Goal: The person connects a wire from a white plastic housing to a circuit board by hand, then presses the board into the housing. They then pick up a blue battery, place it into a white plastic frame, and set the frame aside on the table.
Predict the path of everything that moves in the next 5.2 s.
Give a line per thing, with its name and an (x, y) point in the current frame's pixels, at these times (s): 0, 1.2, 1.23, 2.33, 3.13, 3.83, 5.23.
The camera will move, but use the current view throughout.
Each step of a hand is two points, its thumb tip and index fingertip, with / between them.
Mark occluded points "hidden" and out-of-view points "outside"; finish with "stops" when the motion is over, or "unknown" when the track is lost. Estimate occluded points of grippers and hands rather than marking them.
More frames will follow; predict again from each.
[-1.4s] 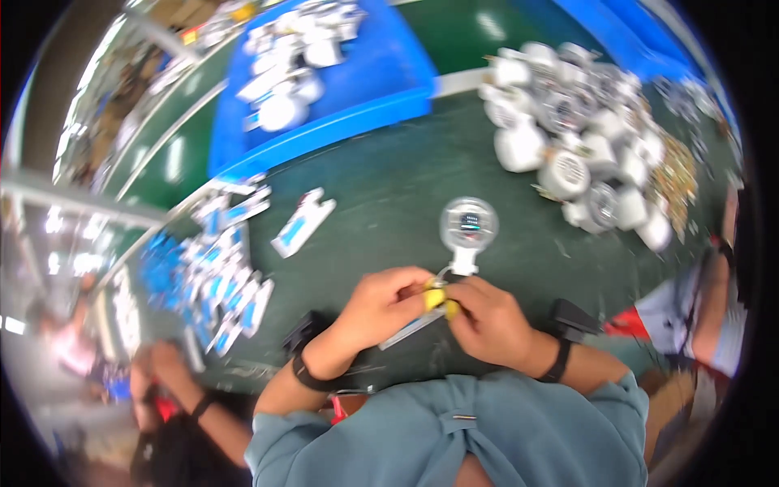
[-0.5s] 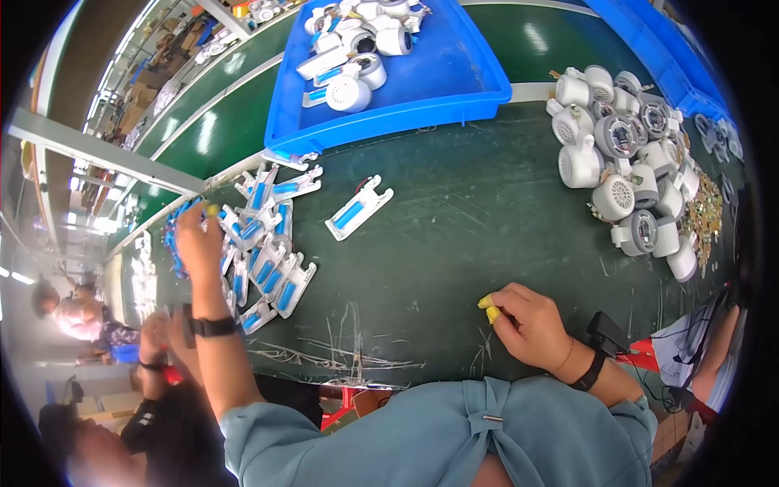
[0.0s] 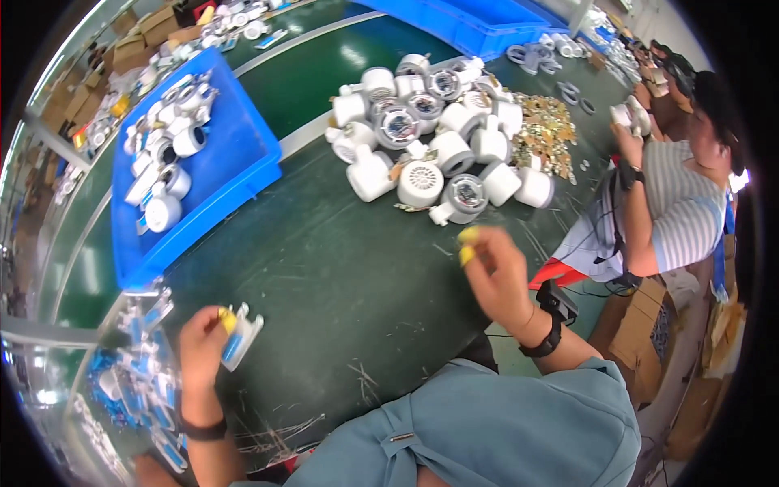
white round fan head: (464, 197) (420, 241) (427, 247) (333, 249) (339, 261) (340, 267) (328, 276)
white frame with blue battery: (240, 337) (311, 355) (311, 355) (343, 349) (344, 353) (342, 361) (297, 356)
left hand: (228, 320)/(228, 311) (300, 346)/(299, 332) (299, 346)/(299, 332) (328, 344)/(329, 326) (331, 346)/(326, 328) (333, 349)/(330, 334) (320, 351)/(314, 336)
right hand: (460, 264)/(455, 248) (437, 302)/(431, 286) (445, 299)/(438, 281) (372, 302)/(349, 314) (358, 340)/(351, 342) (359, 339)/(353, 347) (327, 358)/(337, 347)

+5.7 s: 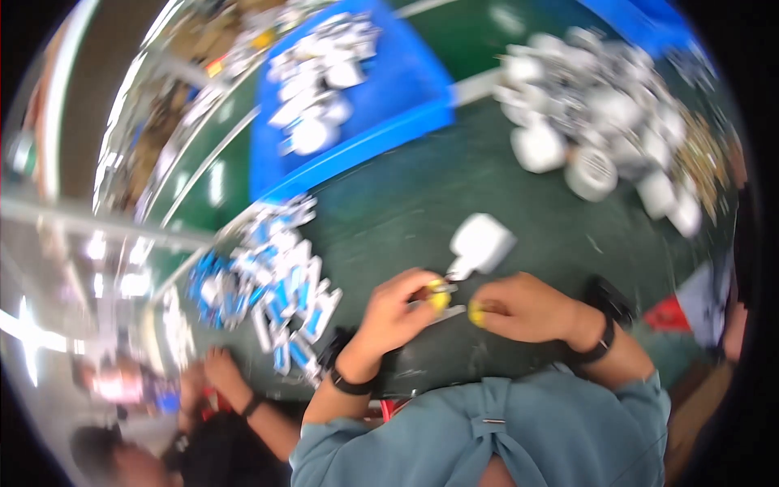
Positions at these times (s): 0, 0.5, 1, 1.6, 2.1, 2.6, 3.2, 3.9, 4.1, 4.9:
white round fan head: (482, 243) (319, 311) (248, 330) (200, 340) hidden hidden hidden hidden hidden hidden
white frame with blue battery: (436, 315) (297, 332) hidden hidden hidden hidden hidden hidden hidden hidden
white round fan head: (592, 173) (592, 173) (592, 173) (592, 173) (592, 173) (592, 173) (534, 198) (520, 212) (515, 218) (500, 239)
white frame with blue battery: hidden hidden hidden hidden hidden (364, 276) (441, 352) (459, 321) stops
left hand: (434, 302)/(439, 285) (284, 323)/(289, 308) (211, 326)/(202, 322) (323, 299)/(296, 292) (359, 280)/(363, 257) (356, 276)/(360, 262) (428, 355)/(438, 344) (451, 331)/(459, 319) unknown
right hand: (482, 321)/(481, 315) (498, 311)/(493, 310) (504, 306)/(494, 307) (496, 311)/(492, 309) (488, 312)/(483, 308) (501, 314)/(496, 311) (552, 253)/(553, 209) (573, 239)/(567, 225) (550, 281)/(544, 281) (492, 316)/(482, 326)

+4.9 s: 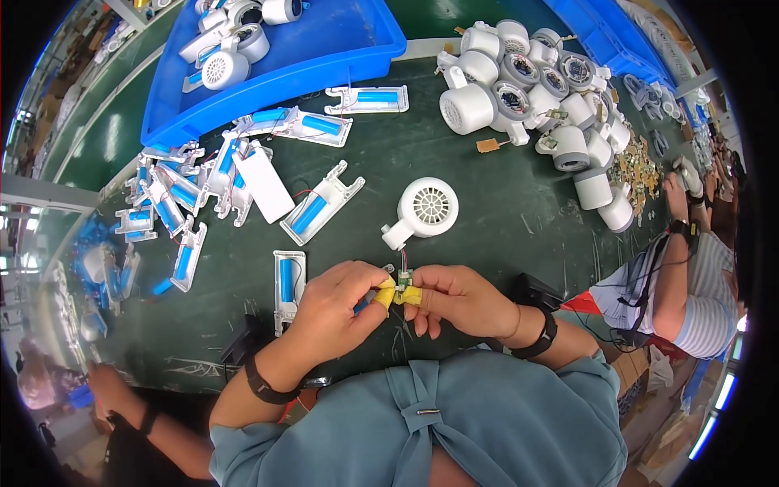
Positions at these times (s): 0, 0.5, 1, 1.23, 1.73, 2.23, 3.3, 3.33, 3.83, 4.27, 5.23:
white round fan head: (427, 207) (423, 206) (426, 207) (423, 205) (416, 204) (413, 204) (412, 205) (409, 205) (404, 212) (401, 214) (409, 209)
left hand: (378, 301)/(386, 280) (378, 298)/(380, 276) (376, 303)/(386, 279) (369, 295)/(376, 272) (372, 294)/(374, 268) (373, 292)/(373, 266) (360, 289)/(367, 268) (360, 290)/(366, 269) (363, 292)/(371, 278) (362, 292)/(370, 278) (371, 299)/(382, 275)
right hand: (414, 293)/(402, 305) (409, 294)/(403, 299) (407, 291)/(399, 292) (413, 298)/(407, 294) (417, 237)/(437, 171) (414, 237)/(436, 176) (423, 241)/(453, 171) (425, 240)/(457, 171) (411, 252)/(456, 182) (405, 254)/(454, 184) (414, 236)/(439, 172)

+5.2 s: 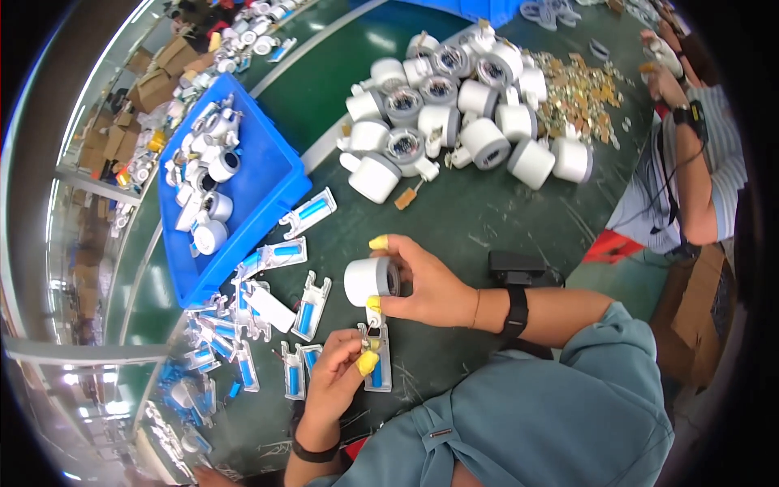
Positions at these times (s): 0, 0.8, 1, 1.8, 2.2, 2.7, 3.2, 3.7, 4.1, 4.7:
white round fan head: (371, 281) (289, 78) (284, 69) (244, 79) (289, 137) (263, 56) hidden hidden hidden hidden
white frame with blue battery: (377, 358) (261, 111) (274, 90) (230, 97) (268, 117) (240, 54) hidden hidden hidden hidden
white round fan head: (374, 177) (374, 177) (374, 177) (374, 177) (374, 177) (374, 177) (374, 177) (366, 173) (385, 257) (408, 246)
white frame with blue battery: (310, 307) (310, 307) (310, 307) (310, 307) (310, 307) (310, 307) (310, 307) (312, 303) (363, 321) (363, 329)
left hand: (371, 359)/(371, 339) (258, 80)/(262, 83) (267, 65)/(269, 69) (214, 83)/(215, 79) (253, 101)/(258, 87) (221, 55)/(217, 46) (257, 305)/(262, 288) (305, 358)/(305, 342) (340, 356)/(333, 331) (330, 330)/(326, 319)
right hand: (378, 303)/(374, 244) (369, 295)/(359, 276) (371, 310)/(367, 293) (376, 316)/(367, 299) (375, 316)/(366, 301) (377, 316)/(373, 304) (380, 290)/(372, 270) (359, 182)/(366, 134) (423, 259)/(389, 252) (427, 313)/(420, 303)

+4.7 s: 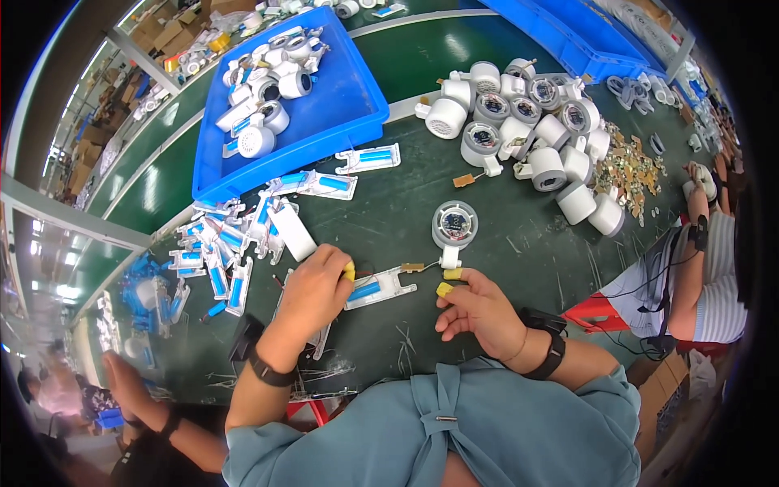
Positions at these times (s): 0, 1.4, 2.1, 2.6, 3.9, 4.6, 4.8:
white round fan head: (454, 225) (472, 226) (455, 242) (412, 225) (410, 234) stops
white frame with blue battery: (375, 289) (395, 347) (417, 324) (385, 311) (386, 299) stops
left hand: (347, 277)/(347, 264) (395, 332)/(405, 325) (406, 317)/(415, 305) (380, 301)/(384, 287) (383, 314)/(393, 292) (382, 304)/(389, 289) (383, 305)/(392, 289)
right hand: (450, 292)/(442, 281) (496, 273)/(480, 274) (461, 314)/(445, 307) (405, 298)/(396, 300) (408, 303)/(401, 302) (410, 297)/(399, 294) (410, 297)/(401, 295)

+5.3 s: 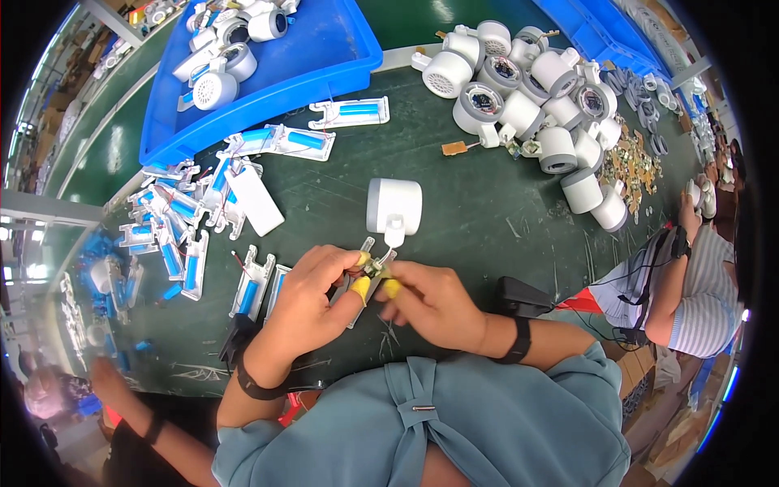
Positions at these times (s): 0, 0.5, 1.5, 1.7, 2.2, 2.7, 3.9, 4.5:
white round fan head: (394, 207) (392, 212) (436, 252) (431, 250) (224, 317) (117, 332) stops
white frame with blue battery: (357, 282) (357, 267) (380, 278) (376, 280) (196, 357) hidden (138, 328) (138, 328)
white round fan head: (478, 108) (478, 108) (478, 108) (478, 108) (478, 108) (478, 108) (450, 130) (385, 184)
white frame with blue battery: (279, 292) (279, 292) (279, 292) (279, 292) (279, 292) (279, 292) (338, 277) (353, 284)
left hand: (355, 289)/(365, 260) (366, 287)/(369, 262) (376, 311)/(388, 286) (371, 310)/(385, 286) (183, 341)/(178, 319) (184, 306)/(179, 284) (348, 316)/(372, 302) (363, 293)/(382, 275)
right hand: (395, 285)/(383, 281) (406, 220)/(406, 166) (455, 281)/(433, 220) (453, 281)/(430, 219) (458, 280)/(438, 230) (456, 269)/(436, 233) (434, 178)/(431, 196) (437, 235)/(412, 237)

